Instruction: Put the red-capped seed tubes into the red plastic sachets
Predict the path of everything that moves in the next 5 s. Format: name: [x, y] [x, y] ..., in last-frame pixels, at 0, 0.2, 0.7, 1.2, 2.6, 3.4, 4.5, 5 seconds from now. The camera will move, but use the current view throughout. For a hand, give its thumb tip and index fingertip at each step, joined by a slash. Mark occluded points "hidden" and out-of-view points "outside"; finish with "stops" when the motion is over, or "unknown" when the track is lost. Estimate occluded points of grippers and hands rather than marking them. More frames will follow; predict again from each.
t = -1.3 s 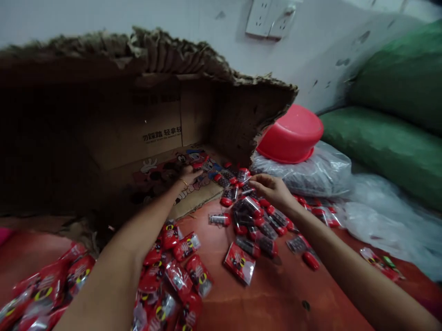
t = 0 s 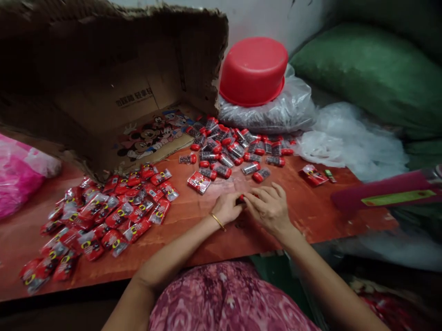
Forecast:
red-capped seed tube: [240, 200] [241, 203] [244, 203] [245, 206] [244, 206] hidden [256, 195] [248, 195]
right hand: [246, 198]/[241, 195] [247, 203]/[241, 198] [251, 204]/[245, 203] [249, 205]/[246, 205] [250, 183]/[235, 181] [228, 194]/[225, 192] [263, 192]/[259, 183] [253, 193]/[252, 186]

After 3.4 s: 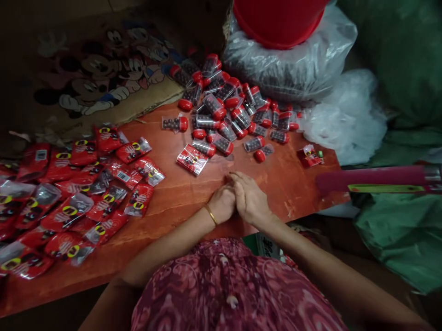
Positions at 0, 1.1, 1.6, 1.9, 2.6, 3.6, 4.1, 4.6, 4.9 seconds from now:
red-capped seed tube: hidden [264, 180] [251, 178] [245, 182] hidden [247, 196] [253, 194] [252, 200] [256, 178]
right hand: [233, 180]/[224, 172] [278, 181]/[273, 169] [263, 179]/[259, 169] [256, 185]/[246, 177] [240, 173]/[230, 164] [239, 204]/[260, 182] [247, 207]/[261, 186] [249, 207]/[250, 190] [242, 185]/[260, 165]

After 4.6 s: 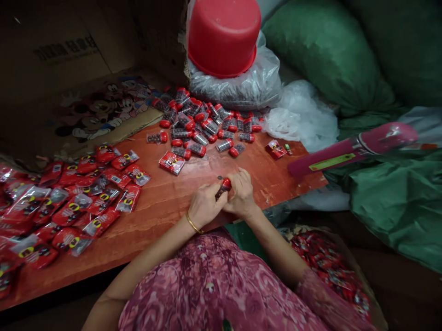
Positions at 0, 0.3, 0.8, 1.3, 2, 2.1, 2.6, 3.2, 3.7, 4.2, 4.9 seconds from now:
red-capped seed tube: [223, 188] [230, 173] [222, 178] [230, 168] [230, 168] [230, 168] [223, 168] [216, 183] [217, 187] [216, 190] [214, 179]
red plastic sachet: hidden [172, 161] [173, 164] [181, 158] [193, 168] [195, 168] [197, 167] [196, 169] stops
left hand: [225, 193]/[223, 196] [188, 167]/[187, 162] [174, 163]/[175, 162] [183, 166]/[179, 156] [200, 168]/[195, 172] [200, 166]/[195, 170] [198, 164]/[194, 170] [197, 167]/[195, 174] [195, 166]/[197, 175] [198, 169]/[198, 180] [211, 179]/[206, 178]
right hand: [219, 193]/[220, 180] [217, 179]/[231, 162] [212, 176]/[214, 166] [188, 160]/[185, 169] [202, 169]/[199, 180] [210, 168]/[207, 179] [222, 171]/[226, 169] [218, 186]/[218, 181] [219, 188]/[219, 185] [216, 191]/[216, 189] [217, 179]/[217, 177]

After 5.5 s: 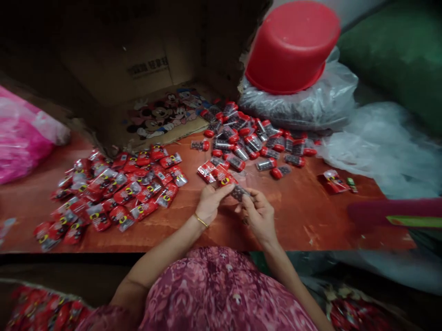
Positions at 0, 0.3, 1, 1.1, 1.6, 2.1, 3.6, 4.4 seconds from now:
red-capped seed tube: [233, 189] [220, 184] hidden hidden hidden hidden hidden hidden
red-capped seed tube: [235, 162] [235, 162] [243, 176] [246, 181] [255, 181] [255, 181] [246, 197] [229, 183]
red plastic sachet: [224, 180] [215, 179] hidden hidden hidden hidden hidden hidden
red plastic sachet: hidden hidden [211, 173] [211, 172] [215, 168] [222, 173] [235, 183] [222, 173]
left hand: [237, 186]/[233, 184] [219, 184]/[221, 188] [214, 174]/[211, 166] [213, 173]/[211, 167] [215, 174]/[217, 167] [233, 181]/[227, 184] [237, 182]/[233, 184] [234, 176]/[233, 180]
right hand: [242, 195]/[241, 190] [212, 188]/[222, 185] [250, 178]/[241, 170] [255, 185]/[246, 174] [223, 174]/[218, 177] [232, 178]/[228, 188] [249, 197]/[247, 194] [236, 188]/[234, 186]

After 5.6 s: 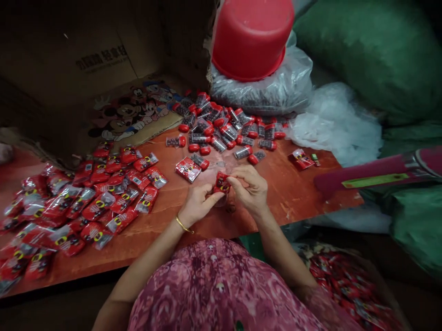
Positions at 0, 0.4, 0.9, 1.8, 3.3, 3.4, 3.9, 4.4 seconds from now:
red-capped seed tube: [256, 157] [256, 157] [256, 157] [256, 157] [256, 157] [253, 158] [250, 163] [247, 171]
red plastic sachet: hidden hidden hidden hidden [190, 168] [190, 168] [191, 173] [202, 170]
left hand: [224, 194]/[219, 200] [223, 185]/[225, 186] [222, 195]/[225, 186] [221, 195]/[225, 181] [127, 167]/[117, 157] [167, 168]/[162, 161] [189, 171]/[189, 168] [203, 179]/[202, 178]
right hand: [229, 178]/[229, 180] [228, 184]/[225, 185] [223, 195]/[220, 192] [223, 194]/[220, 192] [249, 161]/[255, 152] [248, 160]/[253, 151] [229, 176]/[227, 170] [212, 170]/[209, 181]

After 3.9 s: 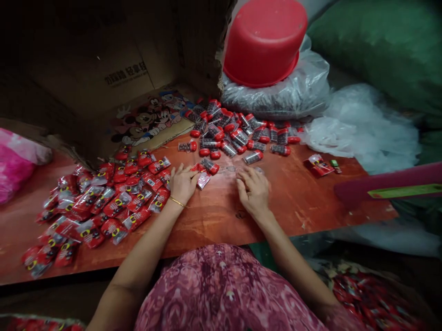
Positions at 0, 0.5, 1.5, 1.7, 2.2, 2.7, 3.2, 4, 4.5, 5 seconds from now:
red-capped seed tube: [261, 168] [256, 176] [252, 180] [249, 193] [232, 203] [233, 203] [229, 194] [227, 187] [220, 187] [218, 185]
red plastic sachet: [200, 177] [211, 173] [217, 175] [217, 175] [221, 180] [220, 181] [217, 182] [215, 175] stops
left hand: [199, 174]/[199, 172] [212, 182]/[211, 181] [217, 175]/[214, 179] [217, 176]/[213, 180] [222, 182]/[218, 187] [222, 181]/[219, 190] [225, 188]/[220, 186] [223, 181]/[225, 190] [216, 175]/[221, 180] [218, 178]/[223, 186]
right hand: [238, 180]/[236, 174] [221, 174]/[217, 185] [254, 184]/[249, 178] [250, 198]/[244, 201] [234, 206]/[236, 213] [234, 204]/[232, 210] [232, 197]/[233, 205] [228, 189]/[225, 194] [221, 190]/[219, 194] unknown

